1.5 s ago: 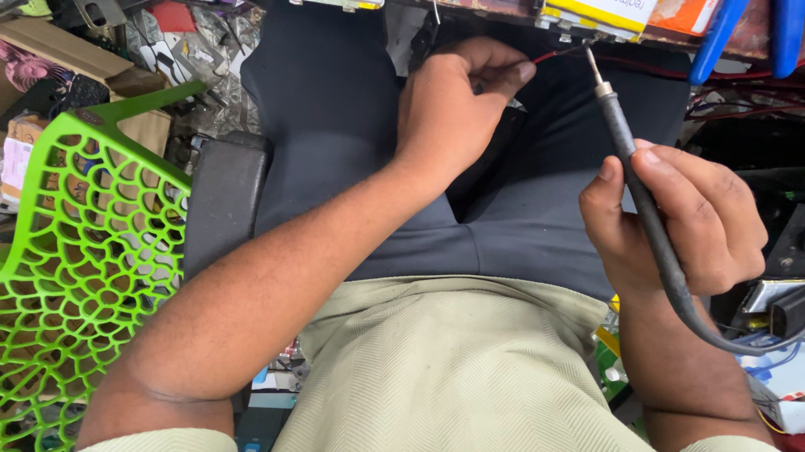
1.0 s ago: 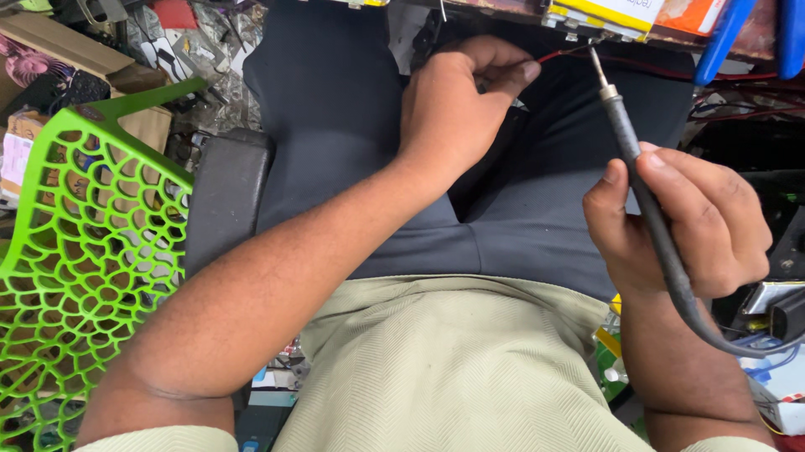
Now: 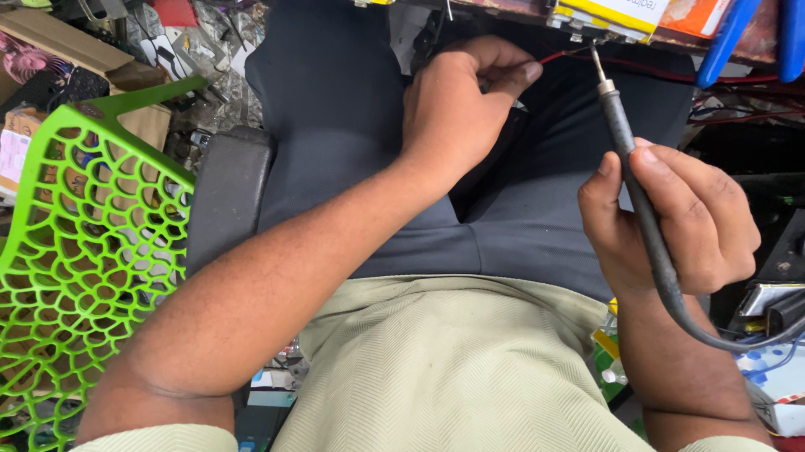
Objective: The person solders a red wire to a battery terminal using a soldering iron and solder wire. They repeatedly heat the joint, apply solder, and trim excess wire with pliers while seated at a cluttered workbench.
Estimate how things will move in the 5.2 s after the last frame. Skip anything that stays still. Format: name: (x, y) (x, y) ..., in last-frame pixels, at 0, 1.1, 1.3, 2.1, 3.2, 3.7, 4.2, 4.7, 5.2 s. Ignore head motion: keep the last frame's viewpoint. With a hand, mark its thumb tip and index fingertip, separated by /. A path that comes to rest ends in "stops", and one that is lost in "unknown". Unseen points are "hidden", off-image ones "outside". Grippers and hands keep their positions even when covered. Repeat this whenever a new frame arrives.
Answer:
grey soldering iron: (636, 188) (732, 191) (718, 192) (718, 197) (738, 151) (729, 146) (730, 148) (723, 153) (709, 158)
short red wire: (555, 55) (548, 60) (548, 66) (549, 71) (558, 73) stops
left hand: (536, 67)/(528, 66) (534, 75)/(531, 55) (542, 79)/(544, 52) (531, 83)/(534, 72) (544, 39)/outside (549, 38)/outside (555, 28)/outside (551, 30)/outside (544, 30)/outside
right hand: (614, 149)/(641, 150) (710, 183)/(759, 181) (693, 174)/(742, 176) (686, 166)/(732, 176) (705, 150)/(739, 128) (686, 143)/(715, 134) (687, 144)/(716, 135) (679, 151)/(711, 139) (670, 156)/(701, 146)

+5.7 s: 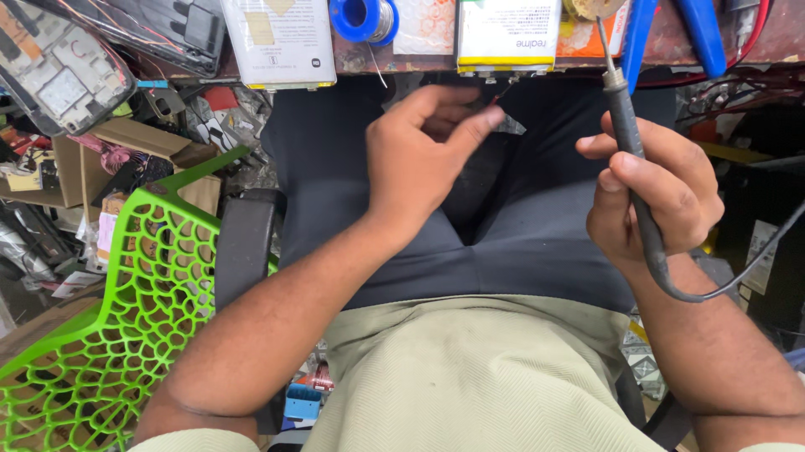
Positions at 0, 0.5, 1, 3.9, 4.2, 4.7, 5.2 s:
grey soldering iron: (633, 161) (632, 165) (633, 178) hidden hidden hidden hidden
short red wire: (494, 102) (496, 96) (498, 100) (475, 100) (484, 97) stops
blue-handled cutting pliers: (670, 28) (670, 28) (670, 28) (670, 28) outside (671, 11) (554, 140)
left hand: (493, 112)/(473, 93) (489, 109)/(487, 96) (490, 112)/(486, 105) (470, 116)/(464, 92) (484, 112)/(481, 95) stops
right hand: (602, 168)/(623, 152) (601, 173)/(619, 159) (598, 159)/(636, 143) unknown

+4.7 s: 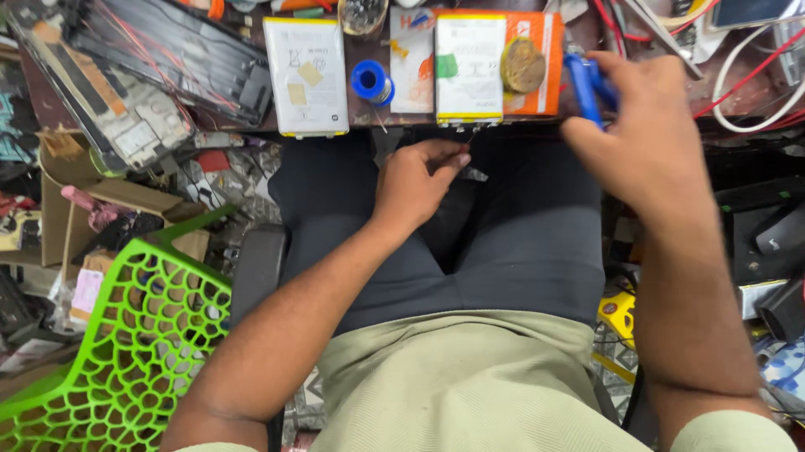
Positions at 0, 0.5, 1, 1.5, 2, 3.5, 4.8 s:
short red wire: (468, 146) (469, 146) (469, 148) (466, 148) (467, 149) (468, 150) (472, 167)
blue-handled cutting pliers: (586, 85) (522, 168) (509, 160) (509, 158) (513, 155) (516, 154) (576, 63)
left hand: (464, 157)/(462, 150) (466, 156)/(463, 147) (465, 156)/(463, 148) (466, 156)/(464, 147) (465, 158)/(463, 149) (467, 158)/(465, 149) (469, 179)/(463, 174)
right hand: (585, 126)/(607, 57) (500, 178)/(519, 141) (487, 168)/(506, 137) (485, 166)/(507, 137) (486, 166)/(525, 148) (492, 165)/(529, 149) (564, 51)/(581, 33)

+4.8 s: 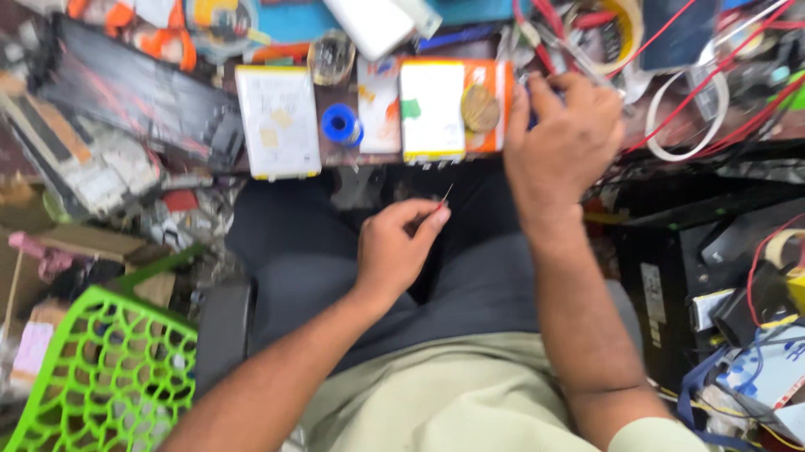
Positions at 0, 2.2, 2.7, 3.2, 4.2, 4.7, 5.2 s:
grey soldering iron: hidden hidden hidden hidden (557, 199) (538, 201) (518, 208)
short red wire: (444, 202) hidden hidden (423, 183) (435, 198) (428, 183) (427, 181)
blue-handled cutting pliers: (533, 103) (549, 110) stops
left hand: (443, 214)/(436, 209) (484, 120)/(482, 116) (479, 118)/(476, 116) (418, 193)/(412, 189) (439, 207)/(431, 205) (427, 191)/(419, 186) (428, 190)/(419, 187)

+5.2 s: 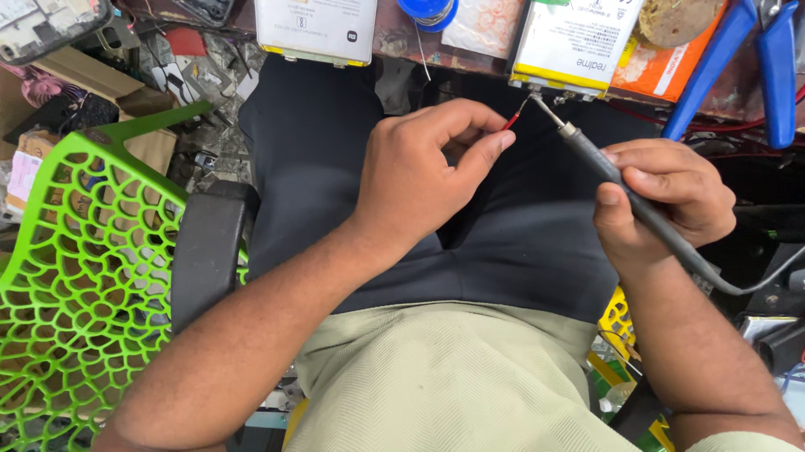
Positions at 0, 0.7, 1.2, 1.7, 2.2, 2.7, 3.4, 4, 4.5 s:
grey soldering iron: (623, 191) (621, 183) (621, 183) (621, 183) (621, 184) (639, 190) (625, 191) (564, 176) (564, 169)
right hand: (602, 179)/(635, 173) (597, 175)/(630, 170) (600, 178)/(628, 167) (599, 175)/(628, 167) (601, 179)/(632, 169) (620, 191)/(660, 172) (602, 186)/(637, 176) (534, 155)/(555, 142) (536, 155)/(560, 142)

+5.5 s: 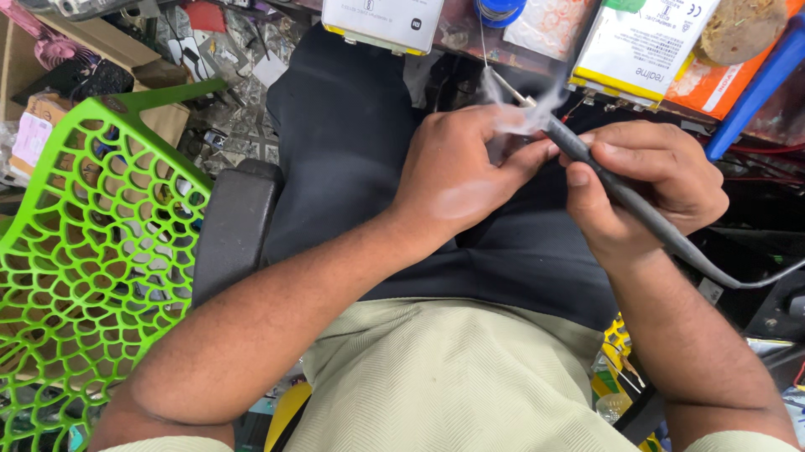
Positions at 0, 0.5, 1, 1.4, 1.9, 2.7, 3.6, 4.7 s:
grey soldering iron: (601, 173) (600, 166) (744, 226) (667, 215) (665, 205) stops
right hand: (572, 158)/(599, 151) (574, 151)/(601, 144) (735, 214)/(762, 203) (646, 202)/(683, 199) (646, 189)/(680, 189) (643, 188)/(682, 189) stops

